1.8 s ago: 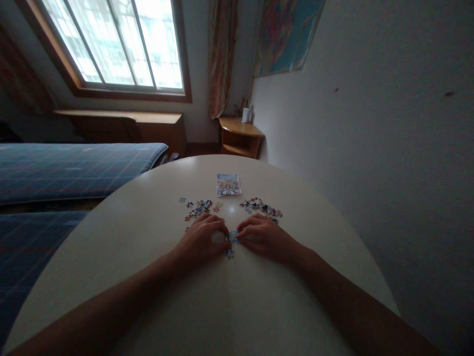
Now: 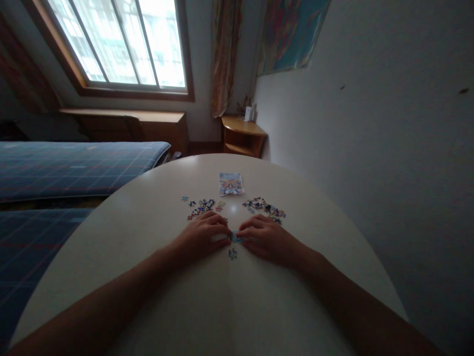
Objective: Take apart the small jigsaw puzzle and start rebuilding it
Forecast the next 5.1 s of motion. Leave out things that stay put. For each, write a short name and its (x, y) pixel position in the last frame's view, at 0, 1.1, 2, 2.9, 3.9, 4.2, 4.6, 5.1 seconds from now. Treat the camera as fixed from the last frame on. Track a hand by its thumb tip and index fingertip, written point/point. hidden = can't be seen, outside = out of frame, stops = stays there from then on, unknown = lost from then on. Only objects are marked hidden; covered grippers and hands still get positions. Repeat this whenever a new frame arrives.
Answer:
teal and green jigsaw piece: (258, 230) (258, 230) (258, 230) (259, 239) (239, 228) stops
left hand: (229, 241)/(233, 237) (238, 244)/(243, 237) (236, 245)/(241, 241) (236, 245)/(242, 240) (233, 230)/(233, 235) (232, 230)/(231, 235) (233, 231)/(231, 238) (239, 232)/(237, 234)
right hand: (245, 243)/(235, 238) (260, 227)/(257, 229) (263, 229)/(255, 227) (261, 244)/(260, 240) (240, 228)/(241, 227) (241, 229)/(241, 227) (240, 228)/(241, 228) (239, 229)/(245, 232)

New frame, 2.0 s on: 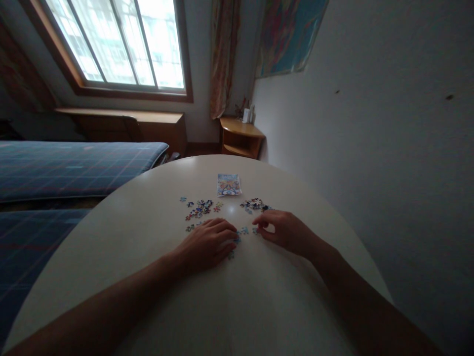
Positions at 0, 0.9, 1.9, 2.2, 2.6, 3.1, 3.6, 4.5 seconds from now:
teal and green jigsaw piece: (256, 230) (257, 239) (237, 228) (237, 229) (237, 230) (237, 231) (237, 232) (233, 231)
left hand: (234, 245)/(239, 241) (234, 245)/(240, 240) (231, 230)/(231, 235) (230, 229)/(229, 235) (231, 231)/(229, 238) (237, 232)/(235, 234) (236, 233)/(234, 237) (236, 231)/(226, 235)
right hand: (260, 229)/(253, 227) (259, 244)/(258, 239) (238, 228)/(239, 226) (238, 229)/(239, 227) (238, 228)/(239, 228) (237, 228)/(242, 231) (234, 233)/(243, 233) (236, 235)/(237, 224)

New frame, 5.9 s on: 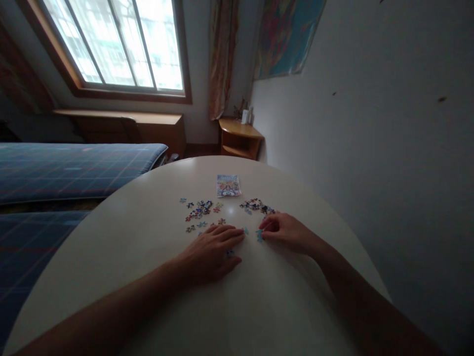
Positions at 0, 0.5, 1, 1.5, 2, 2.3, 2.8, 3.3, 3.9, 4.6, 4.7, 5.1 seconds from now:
left hand: (239, 260)/(250, 238) (236, 251)/(241, 241) (234, 246)/(238, 246) (233, 247)/(239, 245) (234, 250)/(242, 245) (233, 250)/(241, 246) (233, 249)/(241, 245) (235, 254)/(247, 242) (234, 251)/(243, 241) stops
right hand: (261, 236)/(260, 232) (261, 236)/(260, 234) (247, 235)/(243, 229) (250, 231)/(246, 230) (244, 232)/(241, 229) (245, 236)/(242, 232) (247, 237)/(243, 235) (264, 233)/(261, 230) (275, 216)/(273, 214) (265, 216)/(266, 209) (264, 217)/(264, 208) (265, 210)/(264, 206)

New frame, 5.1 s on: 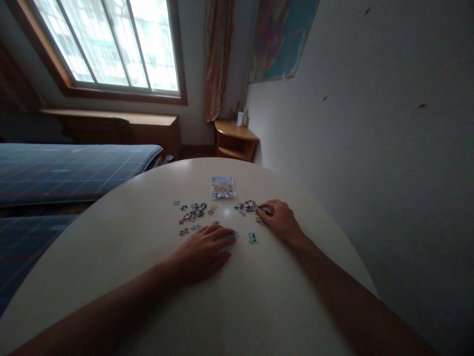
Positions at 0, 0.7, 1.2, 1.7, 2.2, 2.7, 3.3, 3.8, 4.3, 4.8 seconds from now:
sky blue jigsaw piece: hidden hidden hidden hidden (263, 212) (242, 230) (240, 233) (242, 233) (244, 236) (244, 236)
left hand: (228, 254)/(237, 242) (227, 253)/(238, 242) (227, 254)/(237, 242) (228, 254)/(238, 242) (228, 253)/(238, 242) (228, 252)/(237, 242) (227, 252)/(237, 243) (228, 253)/(238, 241) (229, 259)/(242, 241) (230, 266)/(243, 242)
right hand: (259, 211)/(259, 207) (264, 213)/(262, 212) (265, 209)/(264, 206) (265, 214)/(265, 213) (265, 215)/(262, 210) (245, 228)/(241, 227) (243, 231)/(239, 231) (244, 227)/(241, 229) (252, 244)/(251, 236) (253, 245)/(252, 236)

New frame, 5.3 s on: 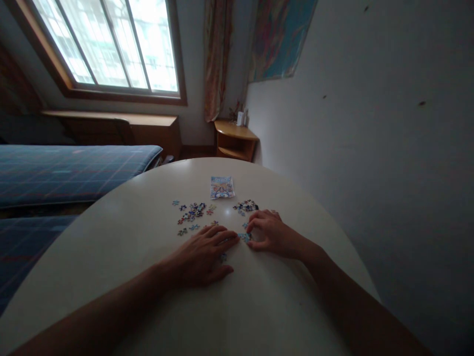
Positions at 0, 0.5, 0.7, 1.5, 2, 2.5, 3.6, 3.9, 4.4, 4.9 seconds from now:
blue patterned jigsaw piece: (245, 225) (245, 225) (245, 225) (246, 225) (246, 225) (249, 219) (241, 230) (239, 233) (239, 236) (239, 237)
left hand: (231, 271)/(243, 241) (231, 269)/(243, 242) (231, 269)/(243, 242) (230, 260)/(239, 243) (230, 259)/(239, 242) (229, 254)/(238, 238) stops
right hand: (249, 244)/(248, 235) (249, 236)/(248, 234) (248, 238)/(248, 236) (248, 228)/(246, 222) (248, 226)/(246, 224) (250, 217)/(246, 219) (246, 230)/(239, 228) (247, 229)/(238, 231) (242, 232)/(235, 224) (239, 232)/(233, 213)

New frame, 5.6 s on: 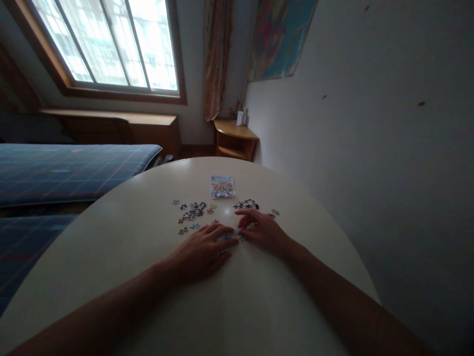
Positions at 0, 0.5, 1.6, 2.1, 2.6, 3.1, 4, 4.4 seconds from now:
right hand: (239, 233)/(234, 215) (244, 243)/(242, 233) (247, 236)/(243, 236) (253, 230)/(243, 238) (259, 219)/(248, 219) (251, 221)/(244, 207) (253, 213)/(250, 205) (256, 211)/(254, 209)

